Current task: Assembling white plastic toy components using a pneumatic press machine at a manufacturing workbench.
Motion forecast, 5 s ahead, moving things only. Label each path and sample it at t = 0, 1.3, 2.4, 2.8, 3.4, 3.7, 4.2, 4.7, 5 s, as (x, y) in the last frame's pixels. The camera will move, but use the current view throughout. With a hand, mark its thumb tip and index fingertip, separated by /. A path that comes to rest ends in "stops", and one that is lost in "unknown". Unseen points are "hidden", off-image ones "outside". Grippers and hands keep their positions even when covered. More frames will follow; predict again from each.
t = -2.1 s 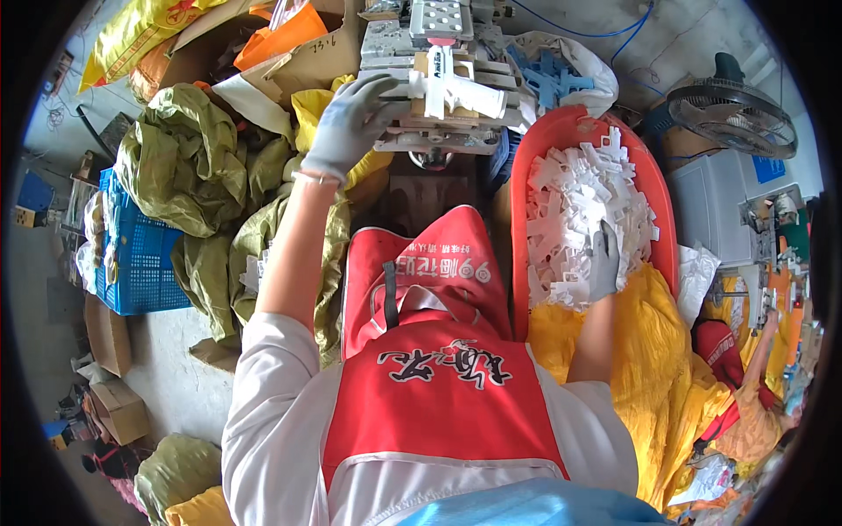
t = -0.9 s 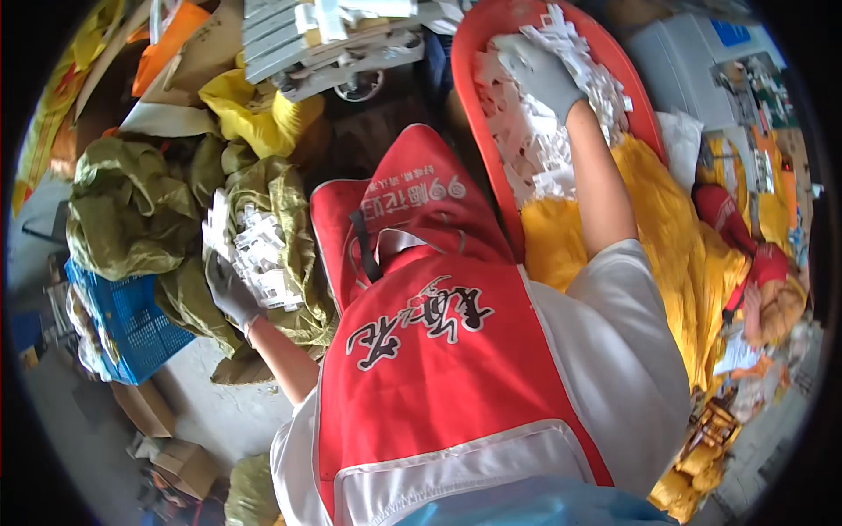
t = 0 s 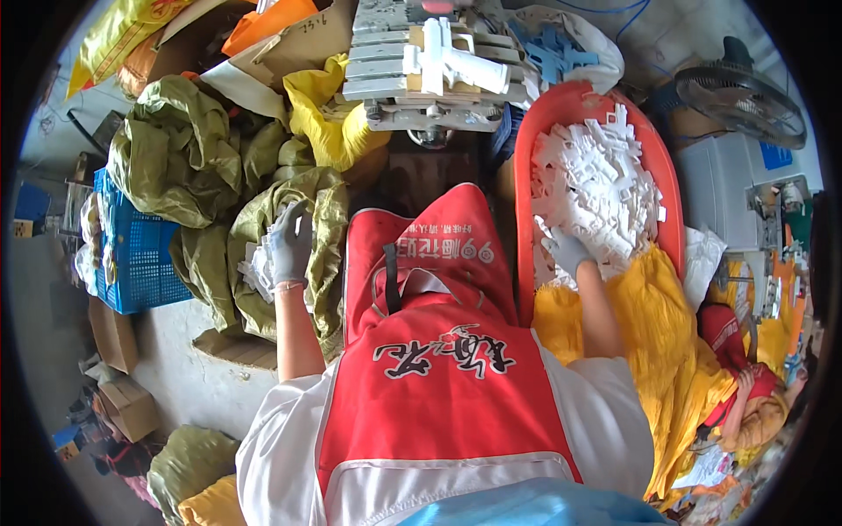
white plastic toy gun shell: (451, 63) (428, 66) hidden hidden hidden hidden hidden hidden hidden
white plastic toy gun shell: hidden (566, 105) (457, 64) (457, 64) (457, 64) (457, 64) (457, 64) (339, 90) (278, 183)
white plastic toy gun shell: hidden hidden hidden hidden hidden (576, 196) (574, 195) (476, 57) (450, 59)
left hand: (306, 213)/(304, 203) (384, 87)/(381, 59) (266, 253)/(262, 245) (285, 249)/(285, 239) (316, 188)/(317, 173) (356, 107)/(355, 86) (417, 69)/(417, 43) (313, 125)/(303, 106) (268, 213)/(260, 202)
right hand: (549, 239)/(551, 231) (573, 143)/(572, 118) (545, 210)/(544, 207) (542, 214)/(540, 202) (560, 243)/(566, 222) (579, 217)/(577, 206) (590, 217)/(572, 209) (514, 92)/(514, 61) (496, 82)/(475, 56)

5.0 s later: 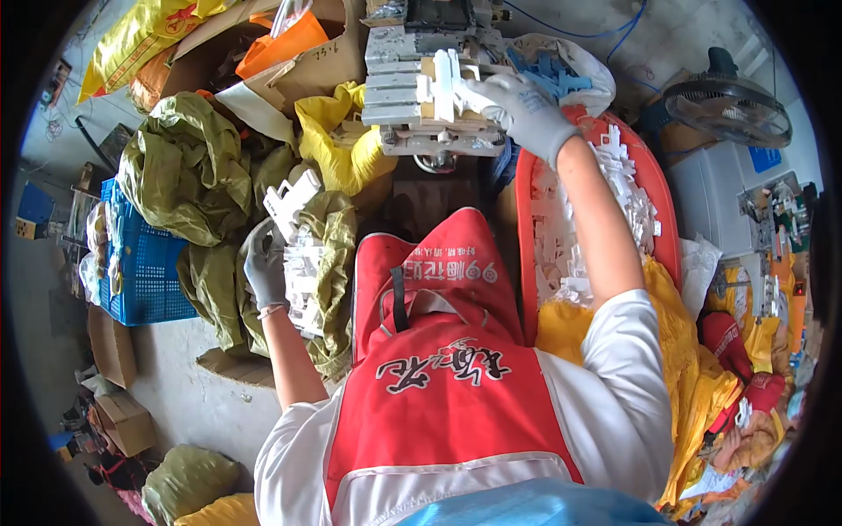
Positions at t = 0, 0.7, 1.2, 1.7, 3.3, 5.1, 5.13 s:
white plastic toy gun shell: (451, 87) (461, 93) (461, 93) (461, 93) (295, 176) hidden hidden
left hand: (279, 233)/(271, 223) (291, 288)/(283, 277) (326, 286)/(323, 278) (338, 260)/(334, 251) (284, 208)/(275, 193) (358, 179)/(359, 163) (361, 172)/(362, 155)
right hand: (493, 107)/(473, 83) (566, 199)/(578, 205) (557, 210)/(565, 199) (555, 262)/(554, 240) (480, 102)/(462, 74) (568, 255)/(567, 239) (569, 255)/(569, 240)

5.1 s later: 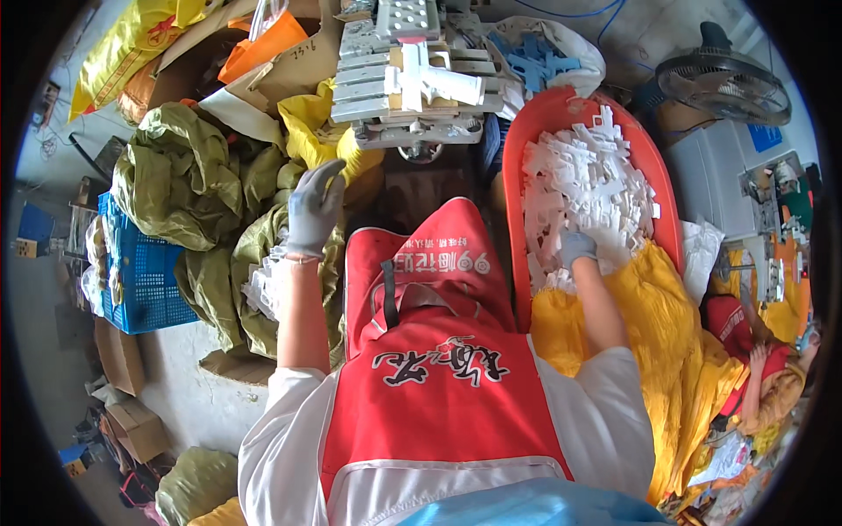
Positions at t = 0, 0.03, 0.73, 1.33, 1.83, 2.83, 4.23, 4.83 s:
white plastic toy gun shell: (430, 79) (430, 79) (430, 79) (296, 179) hidden hidden hidden hidden
white plastic toy gun shell: hidden hidden (581, 184) (428, 77) (421, 74) (421, 74) (437, 75) (298, 180)
white plastic toy gun shell: hidden hidden hidden hidden hidden hidden (572, 157) (423, 79)
left hand: (337, 179)/(338, 163) (339, 172)/(340, 155) (394, 89)/(392, 66) (279, 211)/(266, 194) (257, 281)/(248, 272) (308, 257)/(307, 247) (397, 88)/(397, 64) (283, 211)/(273, 198)
right hand: (565, 244)/(564, 227) (566, 243)/(565, 229) (600, 210)/(583, 200) (460, 97)/(441, 72) (570, 192)/(573, 186) (526, 206)/(525, 197) (589, 187)/(576, 171) (465, 101)/(441, 75)

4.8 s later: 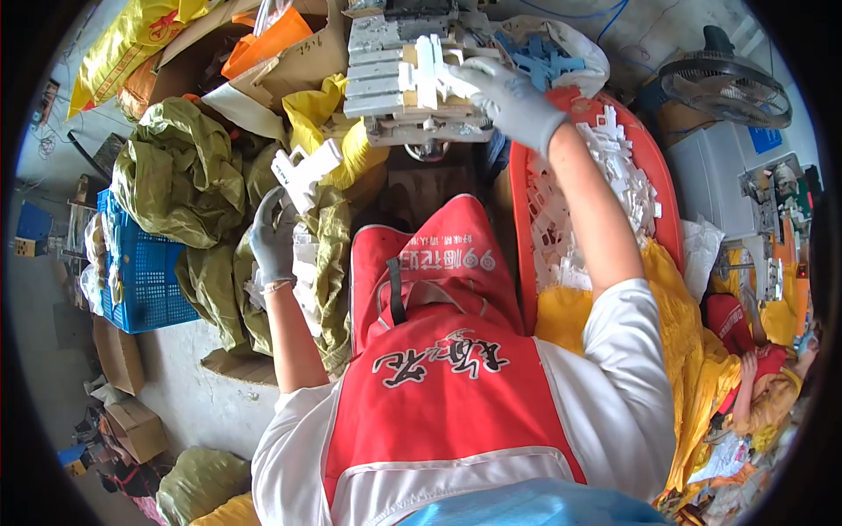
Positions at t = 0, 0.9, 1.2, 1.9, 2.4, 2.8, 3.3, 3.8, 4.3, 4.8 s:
white plastic toy gun shell: (434, 74) (441, 75) (441, 75) (441, 75) (441, 75) (391, 80) (280, 212) hidden hidden hidden
white plastic toy gun shell: hidden hidden hidden (560, 197) (567, 190) (517, 76) (440, 73) stops
left hand: (289, 205)/(279, 192) (296, 255)/(291, 244) (300, 253)/(296, 244) (344, 139)/(341, 116) (404, 82)/(397, 55) (354, 110)/(343, 84) (270, 241)/(260, 233) (275, 261)/(271, 253) (300, 242)/(297, 233) (330, 168)/(326, 150)
right hand: (475, 96)/(451, 69) (581, 222)/(577, 209) (568, 229)/(567, 217) (574, 217)/(575, 204) (586, 213)/(572, 202) (539, 111)/(539, 88) (493, 89)/(468, 66) (574, 268)/(572, 256) (566, 220)/(565, 210) (563, 235)/(560, 230)

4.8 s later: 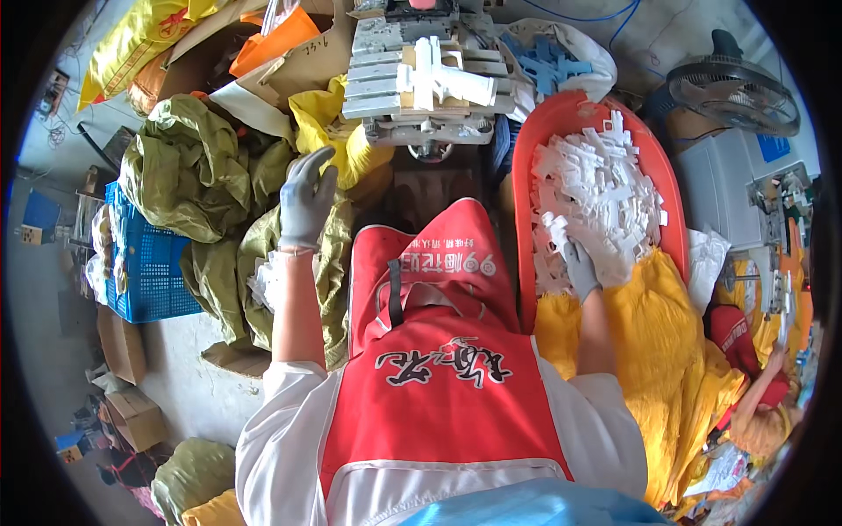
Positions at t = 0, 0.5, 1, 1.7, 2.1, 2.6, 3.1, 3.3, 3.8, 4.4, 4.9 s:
white plastic toy gun shell: (442, 79) (442, 79) (442, 79) (304, 169) (280, 213) hidden hidden hidden hidden hidden hidden
white plastic toy gun shell: (555, 233) (560, 212) (579, 184) (438, 76) (445, 78) (445, 78) (445, 78) (445, 78) (445, 78) (444, 74) (309, 152)
white plastic toy gun shell: hidden hidden hidden hidden hidden hidden hidden hidden (571, 208) (589, 172) (439, 76)
left hand: (332, 169)/(328, 151) (393, 100)/(386, 68) (404, 87)/(406, 60) (289, 200)/(277, 187) (268, 243)/(261, 234) (288, 262)/(284, 251) (319, 250)/(316, 239) (337, 234)/(333, 224) (355, 134)/(350, 111) (405, 82)/(404, 60) (292, 185)/(278, 170)
right hand: (566, 244)/(564, 239) (577, 232)/(564, 221) (598, 212)/(578, 201) (478, 93)/(452, 69) (553, 139)/(551, 121) (544, 201)/(553, 192) (560, 221)/(560, 214) (566, 243)/(566, 226) (572, 225)/(576, 212) (604, 197)/(588, 184) (476, 96)/(462, 68)

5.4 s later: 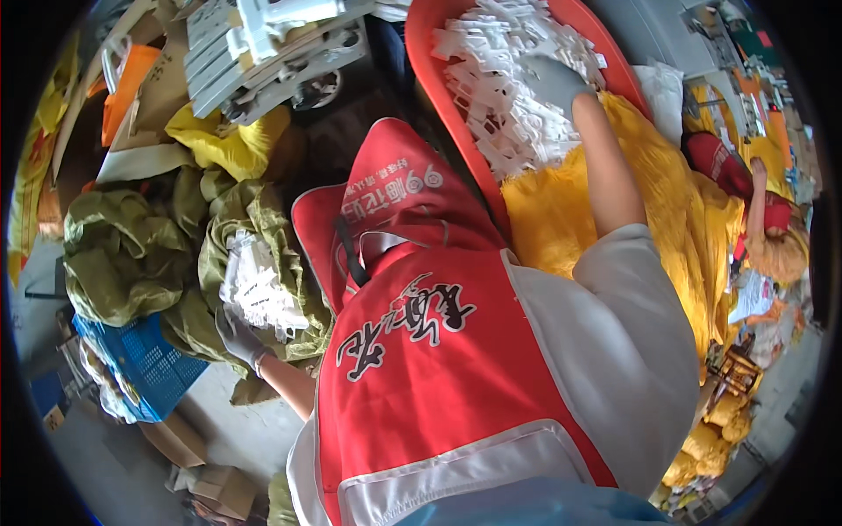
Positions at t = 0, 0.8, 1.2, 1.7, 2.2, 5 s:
white plastic toy gun shell: hidden hidden hidden (490, 101) (499, 80) (290, 30)
left hand: (226, 308)/(219, 306) (250, 266)/(245, 257) (252, 248)/(246, 239) (220, 176)/(212, 161) (249, 57)/(234, 34) (239, 203)/(233, 190)
right hand: (520, 75)/(517, 63) (500, 102)/(499, 90) (497, 122)/(496, 120) (503, 127)/(497, 95) (512, 109)/(507, 86) (542, 129)/(538, 125)

